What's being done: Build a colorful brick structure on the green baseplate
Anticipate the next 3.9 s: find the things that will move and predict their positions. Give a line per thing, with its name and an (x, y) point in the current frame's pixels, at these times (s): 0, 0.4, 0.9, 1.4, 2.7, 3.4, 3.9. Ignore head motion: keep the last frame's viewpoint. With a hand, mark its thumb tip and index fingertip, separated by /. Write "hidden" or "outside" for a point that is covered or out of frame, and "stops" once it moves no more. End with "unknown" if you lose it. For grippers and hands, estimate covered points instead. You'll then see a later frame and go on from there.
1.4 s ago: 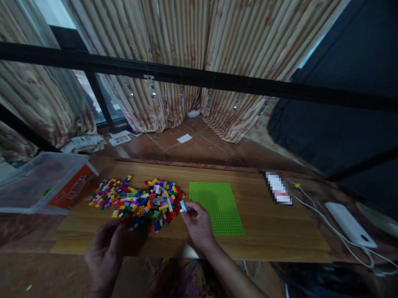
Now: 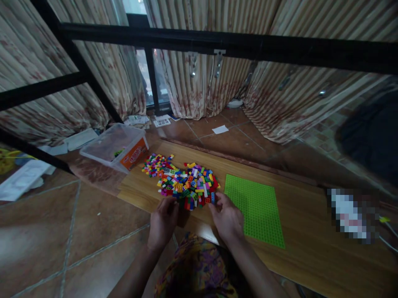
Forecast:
small lime and yellow brick stack: hidden hidden (194, 206) (206, 216) hidden hidden hidden
left hand: (178, 205)/(179, 202) (178, 205)/(179, 200) (196, 209)/(197, 205) (202, 214)/(202, 216) (169, 203)/(171, 203) (171, 205)/(176, 200) (177, 213)/(177, 201)
right hand: (212, 203)/(214, 195) (195, 199)/(193, 195) (198, 211)/(194, 204) (209, 217)/(203, 212) (186, 210)/(191, 207) (184, 209)/(192, 203) (185, 206)/(193, 202)

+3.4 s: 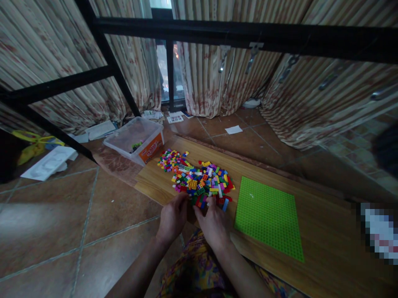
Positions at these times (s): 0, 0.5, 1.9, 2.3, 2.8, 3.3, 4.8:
left hand: (185, 201)/(189, 197) (190, 209)/(191, 197) (214, 211)/(220, 201) (215, 211)/(216, 201) (219, 208)/(220, 203) (223, 209)/(222, 208) (210, 200)/(209, 210)
right hand: (197, 206)/(205, 201) (199, 204)/(206, 200) (220, 206)/(215, 204) (219, 205)/(215, 205) (222, 207)/(216, 207) (226, 206)/(223, 215) unknown

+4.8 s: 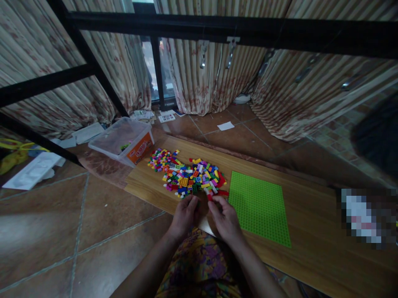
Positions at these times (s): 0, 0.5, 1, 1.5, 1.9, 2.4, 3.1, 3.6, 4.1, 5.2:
left hand: (200, 197)/(200, 206) (195, 195)/(195, 197) (196, 192)/(193, 191) (203, 197)/(199, 203) (200, 200)/(199, 203) (191, 194)/(197, 198) (200, 208)/(201, 206) (203, 213)/(202, 207) (205, 212)/(204, 206) (205, 219)/(207, 214)

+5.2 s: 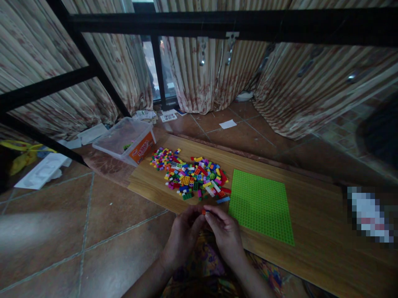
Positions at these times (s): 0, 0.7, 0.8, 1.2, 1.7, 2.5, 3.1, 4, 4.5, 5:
small blue, orange and white brick stack: (203, 212) (206, 209) (206, 209) (210, 206) hidden hidden hidden hidden hidden hidden
small pink and red brick stack: hidden hidden hidden hidden hidden hidden (196, 192) (208, 197) (208, 198) (207, 201)
left hand: (206, 217)/(209, 212) (211, 212)/(211, 212) (211, 211)/(211, 212) (211, 209)/(211, 208) (194, 198)/(194, 195) (192, 203)/(194, 197) (195, 198)/(193, 183) (210, 201)/(214, 193) (208, 197)/(213, 195) (206, 196)/(212, 196)
right hand: (207, 214)/(203, 207) (211, 209)/(206, 206) (211, 208)/(206, 205) (218, 201)/(211, 203) (208, 195)/(205, 191) (199, 192)/(193, 182) (201, 194)/(198, 192) (215, 194)/(205, 192) (212, 191)/(208, 191) (211, 194)/(207, 194)

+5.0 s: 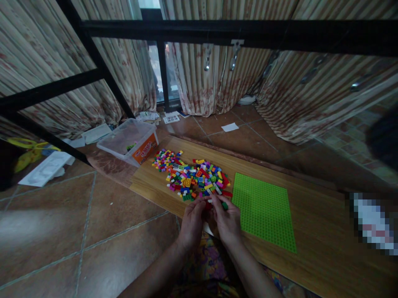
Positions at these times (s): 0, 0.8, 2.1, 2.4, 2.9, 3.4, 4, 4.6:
dark green brick: (225, 205) (221, 209) (209, 196) (209, 194) (209, 191) (210, 190) hidden hidden
left hand: (207, 199)/(213, 199) (211, 203)/(212, 201) (200, 183)/(201, 186) (200, 180)/(199, 177) (197, 180)/(197, 175) (178, 197)/(178, 190) (189, 184)/(189, 184) (195, 184)/(194, 187)
right hand: (213, 196)/(209, 196) (209, 199)/(205, 200) (206, 191)/(200, 190) (207, 191)/(199, 184) (207, 192)/(201, 184) (207, 191)/(203, 184) (207, 190)/(203, 185) (196, 192)/(197, 178)

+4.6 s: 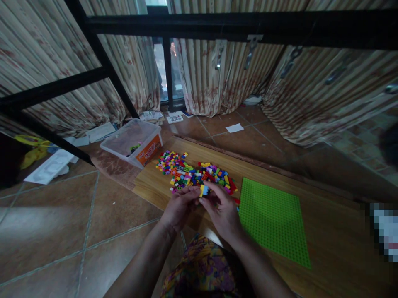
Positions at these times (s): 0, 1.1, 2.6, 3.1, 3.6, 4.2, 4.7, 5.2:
small yellow brick: hidden hidden (193, 177) (178, 183) (178, 188) (172, 185) (197, 188) (244, 215)
yellow brick: hidden hidden hidden hidden hidden (203, 162) (230, 168) (283, 222)
left hand: (202, 190)/(200, 193) (213, 197)/(213, 206) (192, 173)/(195, 176) (179, 179)/(180, 185) (180, 189)/(181, 195) (173, 184)/(177, 186) (198, 189)/(200, 188) (248, 216)/(243, 218)
right hand: (203, 198)/(204, 183) (217, 194)/(212, 203) (213, 161)/(210, 161) (208, 166)/(206, 167) (207, 167)/(203, 166) (205, 167)/(202, 163) (234, 169)/(228, 167) (285, 224)/(275, 216)

